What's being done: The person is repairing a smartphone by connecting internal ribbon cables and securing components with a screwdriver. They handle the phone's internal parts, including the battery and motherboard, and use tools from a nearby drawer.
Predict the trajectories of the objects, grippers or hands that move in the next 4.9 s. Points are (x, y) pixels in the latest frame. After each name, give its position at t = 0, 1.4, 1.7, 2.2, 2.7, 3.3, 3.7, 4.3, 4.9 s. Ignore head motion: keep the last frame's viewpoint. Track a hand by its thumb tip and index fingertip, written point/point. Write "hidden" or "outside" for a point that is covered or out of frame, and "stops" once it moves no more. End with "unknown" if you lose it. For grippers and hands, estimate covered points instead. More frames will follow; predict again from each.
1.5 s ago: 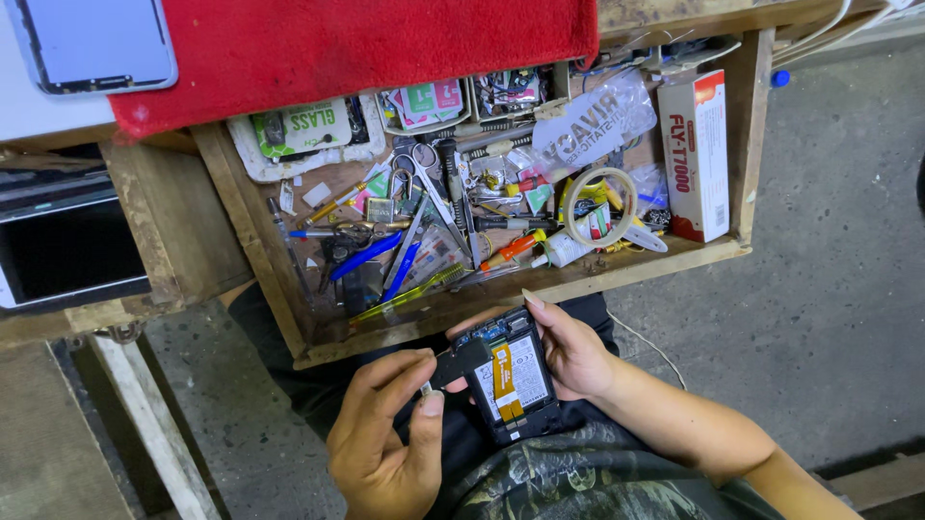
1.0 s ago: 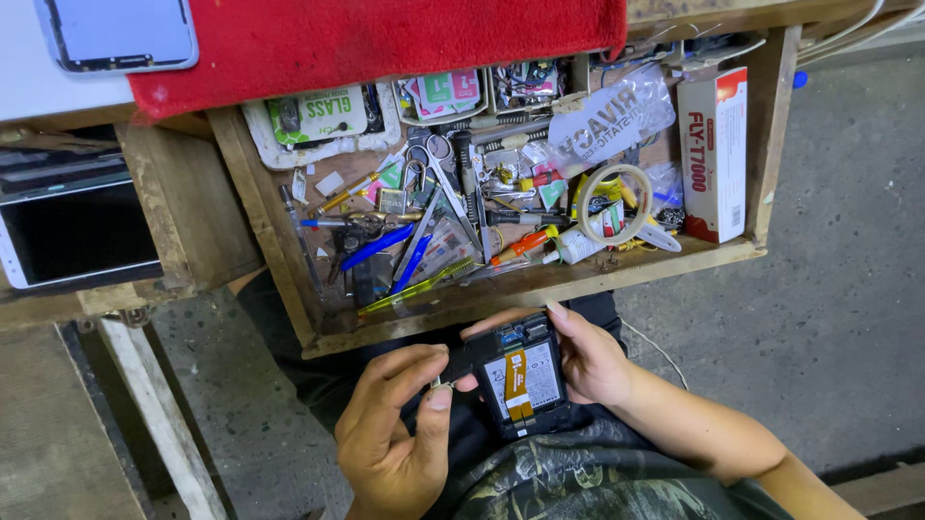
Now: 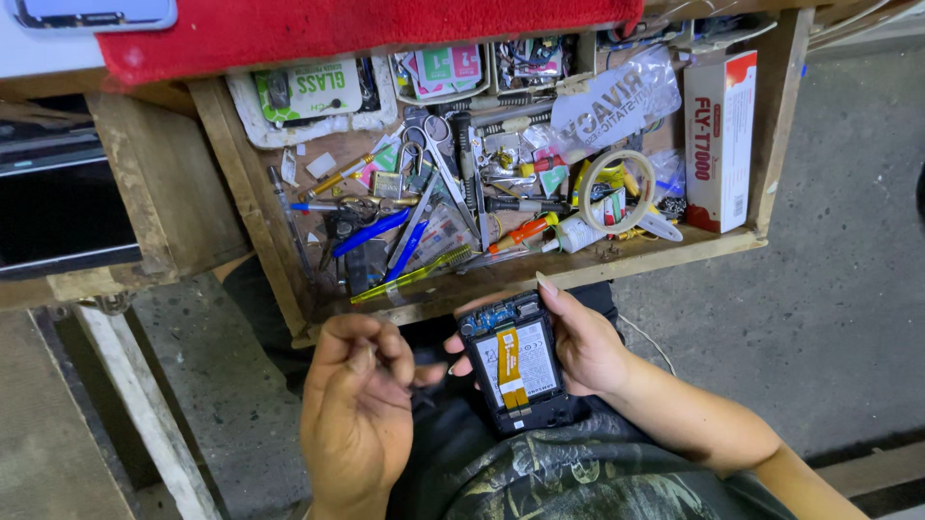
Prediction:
opened black smartphone: (515, 363) (523, 388) stops
left hand: (371, 355)/(373, 337) (477, 367)/(452, 338) (476, 370)/(452, 340) (472, 372)/(447, 347) (474, 371)/(450, 351) (472, 371)/(459, 358) (474, 373)/(463, 360) (479, 370)/(469, 359) (475, 370)/(460, 362)
right hand: (545, 280)/(465, 310) (545, 306)/(464, 326) (540, 306)/(463, 323) (530, 310)/(455, 324) (526, 312)/(453, 326) (526, 301)/(459, 323) (527, 303)/(460, 324) (525, 306)/(463, 329) (524, 303)/(459, 332)

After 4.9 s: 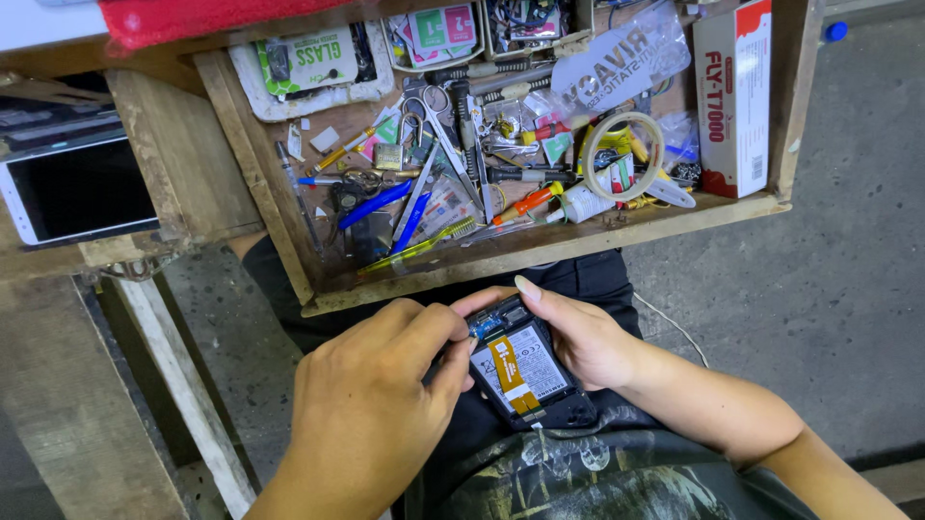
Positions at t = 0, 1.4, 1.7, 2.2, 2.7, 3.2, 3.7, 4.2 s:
opened black smartphone: (522, 365) (552, 348) (549, 348) (531, 342) (530, 352) stops
small black plastic phone cover plate: hidden (463, 353) (468, 345) (483, 326) (499, 303) (511, 290) (505, 296) (504, 307)
left hand: (469, 346)/(453, 338) (427, 390)/(431, 356) (380, 379)/(384, 341) (459, 341)/(456, 325) (506, 317)/(497, 300) (497, 304)/(482, 283) (475, 318)/(470, 298) (476, 328)/(469, 317)
right hand: (524, 282)/(460, 312) (572, 290)/(507, 290) (536, 310)/(512, 302) (574, 260)/(502, 282) (557, 273)/(503, 281) (548, 276)/(498, 289) (549, 271)/(495, 294) (542, 291)/(484, 281)

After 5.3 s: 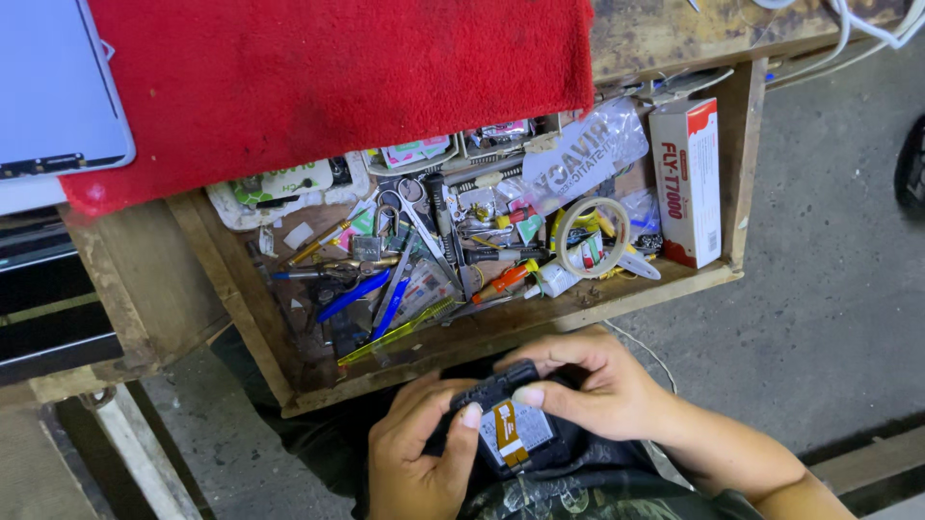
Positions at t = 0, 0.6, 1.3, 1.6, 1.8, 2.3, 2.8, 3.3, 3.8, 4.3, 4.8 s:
opened black smartphone: (510, 426) (521, 432) (526, 442) (526, 447) (526, 454) (525, 428) (522, 421) (510, 282) (498, 43) (525, 32) (515, 50)
small black plastic phone cover plate: (494, 386) (506, 397) (509, 407) (508, 415) (510, 426) (513, 387) (504, 377) (441, 265) (384, 43) (403, 34) (384, 69)
left hand: (475, 407)/(480, 392) (494, 408)/(488, 403) (518, 408)/(511, 398) (518, 419)/(509, 409) (519, 425)/(509, 415) (483, 405)/(484, 388) (480, 413)/(485, 389) (443, 325)/(446, 304) unknown
right hand: (527, 396)/(506, 370) (540, 408)/(519, 394) (544, 429)/(520, 409) (545, 437)/(518, 414) (551, 446)/(523, 421) (551, 401)/(528, 387) (540, 376)/(524, 374) (505, 355)/(496, 232) (511, 153)/(424, 24) (556, 132)/outside (561, 69)/outside

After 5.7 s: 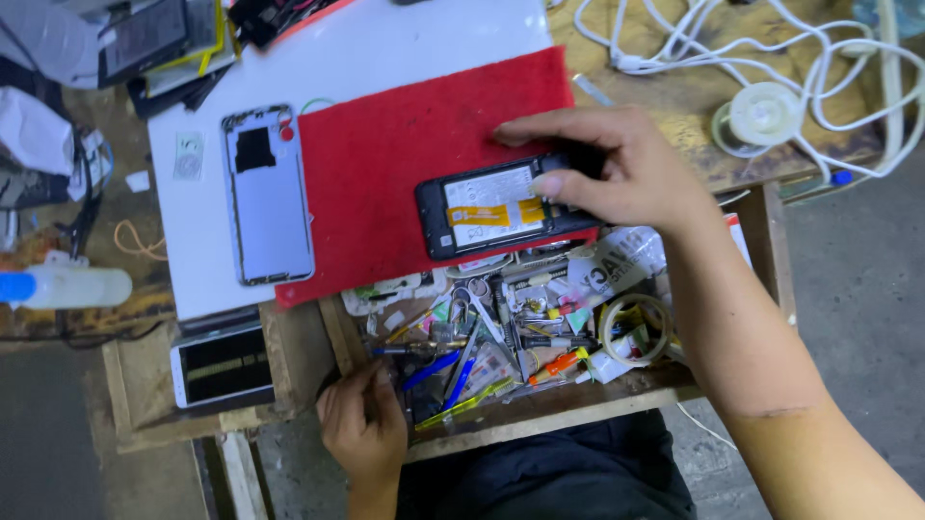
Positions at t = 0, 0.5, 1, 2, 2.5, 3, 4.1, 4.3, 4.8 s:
opened black smartphone: (503, 204) (522, 213) (514, 216) (502, 218) (496, 220) (486, 217) (489, 227) (497, 224) (504, 207)
small black plastic phone cover plate: (432, 221) (451, 229) (446, 230) (438, 232) (432, 234) (421, 232) (426, 244) (434, 237) (436, 221)
orange screwdriver with yellow cap: (555, 367) (555, 367) (555, 367) (560, 371) (431, 376) (430, 378) (454, 404) (452, 401) (440, 402)
left hand: (382, 369)/(376, 359) (483, 434)/(458, 407) (426, 402)/(414, 390) (561, 385)/(558, 362) (436, 380)/(425, 366) (445, 384)/(402, 372) (470, 415)/(428, 405) (468, 406)/(424, 399) (460, 410)/(417, 407)
right hand: (544, 189)/(514, 133) (549, 200)/(525, 140) (543, 197)/(521, 148) (522, 205)/(510, 153) (516, 202)/(496, 147) (513, 197)/(500, 156) (521, 220)/(500, 164) (521, 212)/(501, 152) (537, 198)/(517, 138)

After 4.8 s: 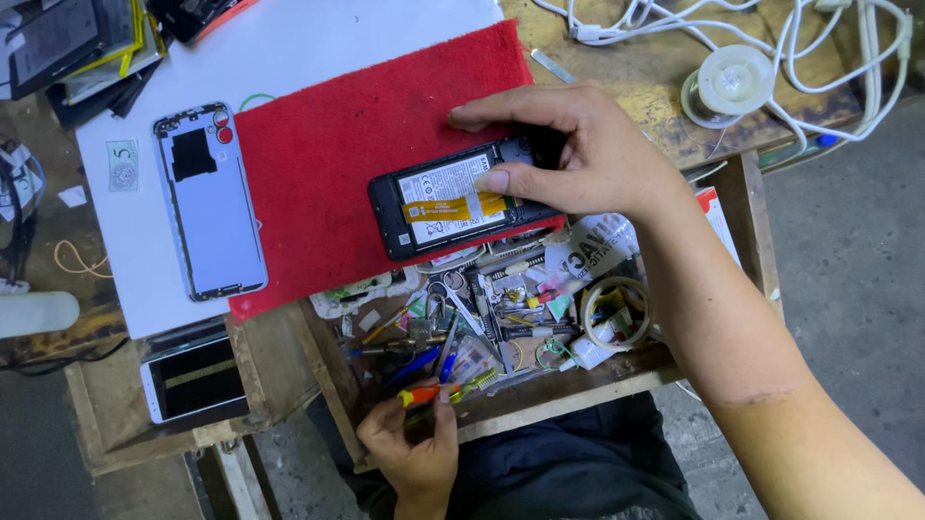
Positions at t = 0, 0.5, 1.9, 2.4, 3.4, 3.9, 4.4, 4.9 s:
orange screwdriver with yellow cap: (425, 394) (431, 392) (431, 388) (434, 392) (400, 384) (393, 382) stops
left hand: (444, 402)/(399, 403) (448, 399)/(403, 399) (447, 399)/(406, 398) (449, 399)/(408, 398) (424, 396)/(406, 390) (423, 391)/(391, 403) (424, 382)/(393, 395) (430, 383)/(396, 397)
right hand: (494, 185)/(468, 122) (491, 188)/(465, 123) (491, 192)/(466, 129) (490, 192)/(464, 128) (475, 191)/(458, 145) (475, 189)/(456, 140) (472, 189)/(462, 146) (474, 191)/(460, 148)

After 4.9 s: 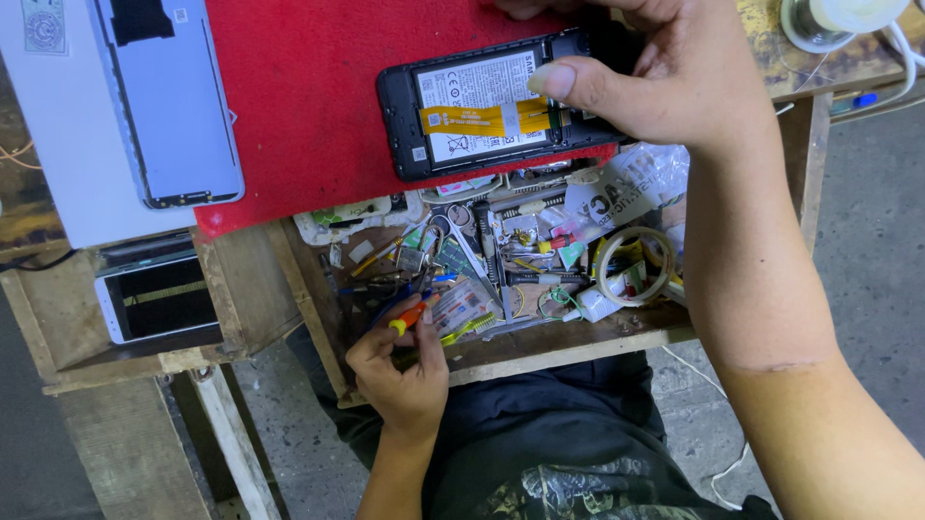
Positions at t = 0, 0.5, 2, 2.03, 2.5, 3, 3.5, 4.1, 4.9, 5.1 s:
opened black smartphone: (497, 105) (500, 108) (516, 85) stops
small black plastic phone cover plate: (402, 123) (405, 124) (411, 104) stops
orange screwdriver with yellow cap: (412, 315) (398, 317) (384, 298) (382, 298) (378, 301) (404, 302) (409, 293) (416, 286) (387, 291) (388, 288)
left hand: (429, 316)/(392, 329) (414, 320)/(369, 333) (382, 295)/(346, 300) (381, 296)/(345, 301) (382, 298)/(335, 307) (414, 305)/(380, 321) (421, 297)/(387, 308) (428, 290)/(394, 303) (390, 292)/(344, 301) (392, 291)/(346, 299)
right hand: (546, 82)/(538, 14) (549, 83)/(535, 10) (483, 305)/(471, 293) (483, 306)/(471, 294) (483, 304)/(473, 291) (485, 266)/(471, 253) (483, 266)/(472, 252) (478, 270)/(469, 258) (467, 293)/(457, 273) (469, 289)/(464, 275)

